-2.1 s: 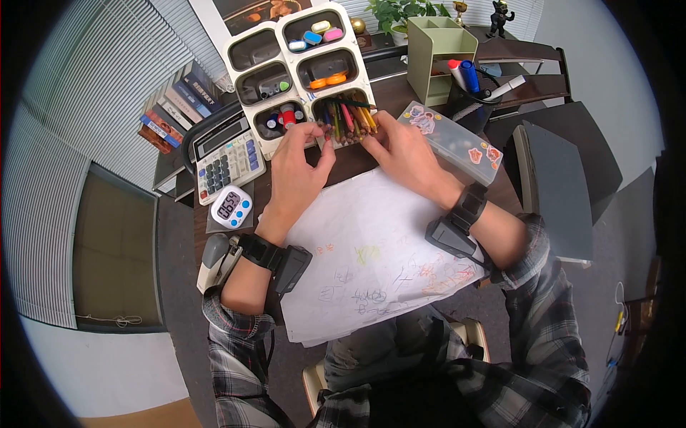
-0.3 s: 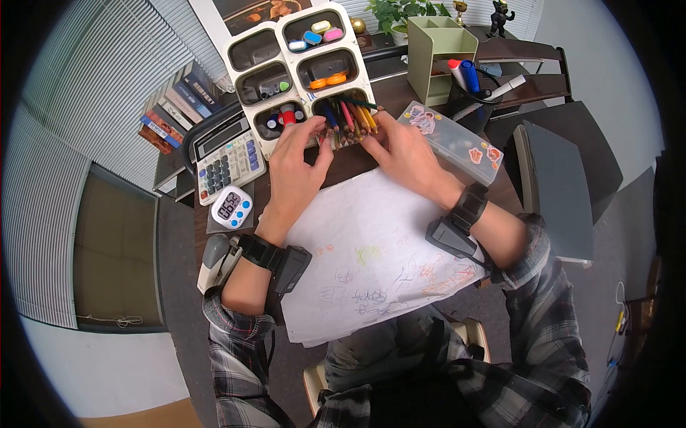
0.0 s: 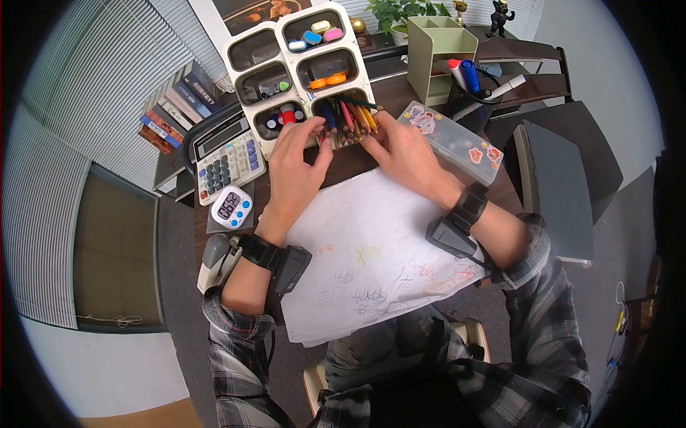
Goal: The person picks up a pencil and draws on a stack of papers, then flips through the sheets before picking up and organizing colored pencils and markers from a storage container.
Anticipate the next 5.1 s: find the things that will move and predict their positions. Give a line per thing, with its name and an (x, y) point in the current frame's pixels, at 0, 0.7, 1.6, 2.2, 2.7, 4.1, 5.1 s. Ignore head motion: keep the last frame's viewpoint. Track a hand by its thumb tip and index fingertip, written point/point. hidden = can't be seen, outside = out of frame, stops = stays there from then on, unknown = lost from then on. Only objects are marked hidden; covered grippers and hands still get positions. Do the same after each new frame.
left hand: (325, 140)/(322, 119) (326, 140)/(319, 127) (325, 139)/(320, 128) (324, 139)/(318, 125) (325, 138)/(315, 129) (320, 140)/(321, 124) (304, 126)/(304, 100)

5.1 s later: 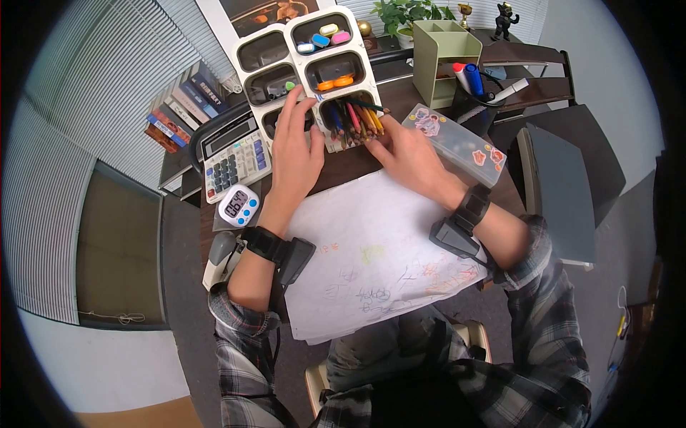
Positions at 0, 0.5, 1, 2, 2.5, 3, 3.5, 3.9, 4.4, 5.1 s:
pen with green band: (288, 86) (267, 92) stops
left hand: (312, 127)/(312, 101) (299, 127)/(295, 103) (299, 128)/(295, 109) (334, 146)/(333, 116) (333, 143)/(332, 120) (332, 143)/(332, 121) (333, 144)/(332, 121) (340, 148)/(336, 120) (341, 149)/(339, 122) (339, 148)/(338, 127)

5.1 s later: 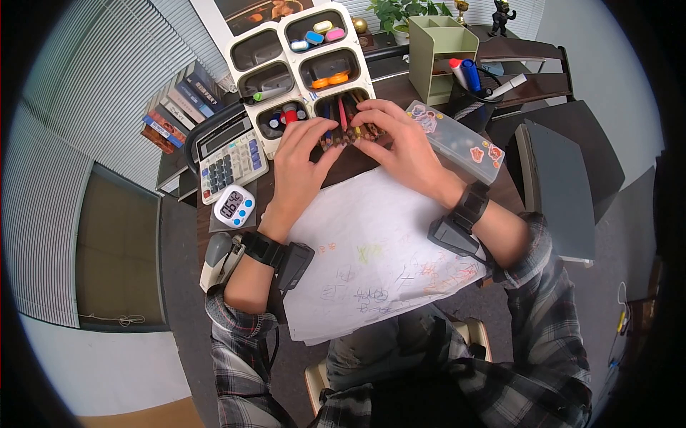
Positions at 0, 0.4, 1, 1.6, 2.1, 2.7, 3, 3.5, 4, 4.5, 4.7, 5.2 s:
right hand: (360, 144)/(360, 124) (361, 142)/(360, 121) (361, 143)/(356, 120) (363, 140)/(357, 118) (359, 146)/(357, 121) (359, 146)/(358, 121) (358, 147)/(356, 119) (358, 149)/(353, 122) (357, 147)/(355, 117) (368, 140)/(362, 110) (370, 139)/(366, 108) (372, 137)/(371, 108)

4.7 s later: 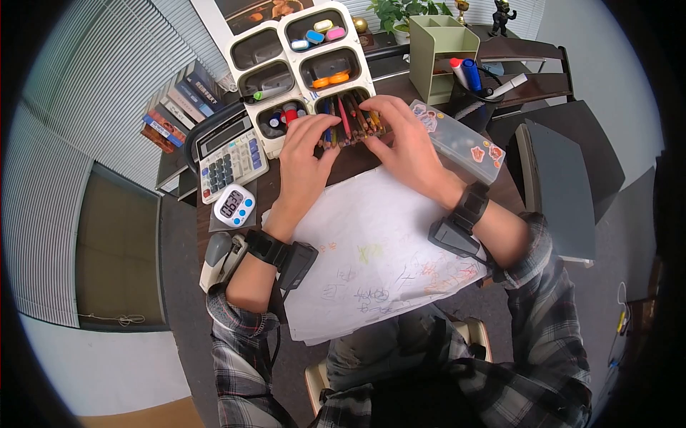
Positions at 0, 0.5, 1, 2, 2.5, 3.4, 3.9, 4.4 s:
left hand: (334, 145)/(335, 121) (328, 142)/(331, 118) (327, 135)/(326, 115) (323, 135)/(320, 123) (324, 137)/(322, 120) (326, 132)/(325, 117) (331, 143)/(325, 116) (339, 146)/(336, 122)

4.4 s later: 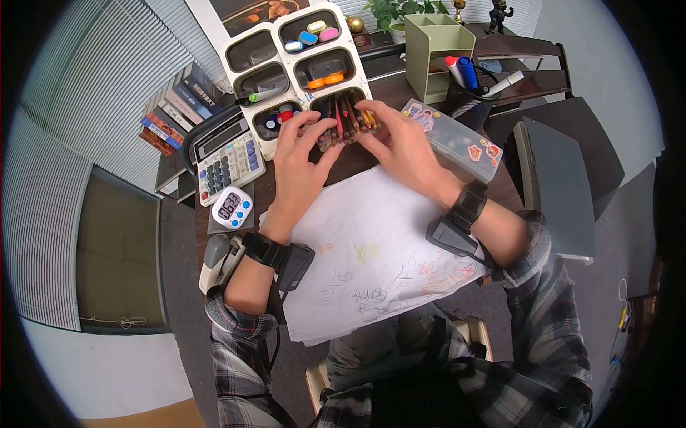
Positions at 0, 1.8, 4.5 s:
right hand: (363, 139)/(363, 109) (364, 137)/(360, 116) (371, 121)/(370, 105)

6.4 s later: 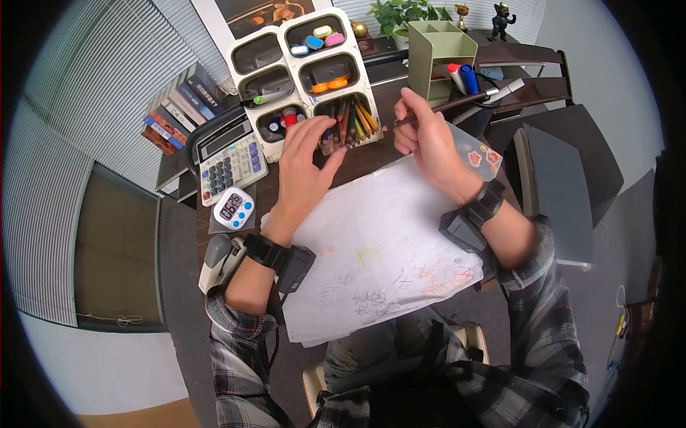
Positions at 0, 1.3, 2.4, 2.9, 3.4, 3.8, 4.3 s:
dark brown pencil: (437, 110) (420, 72) (394, 118) (366, 119) hidden hidden hidden
right hand: (407, 90)/(402, 116) (401, 98)/(399, 74) (383, 119)/(378, 119) (374, 133)/(374, 115) (371, 143)/(371, 122) (367, 151)/(368, 118) (365, 148)/(365, 123)

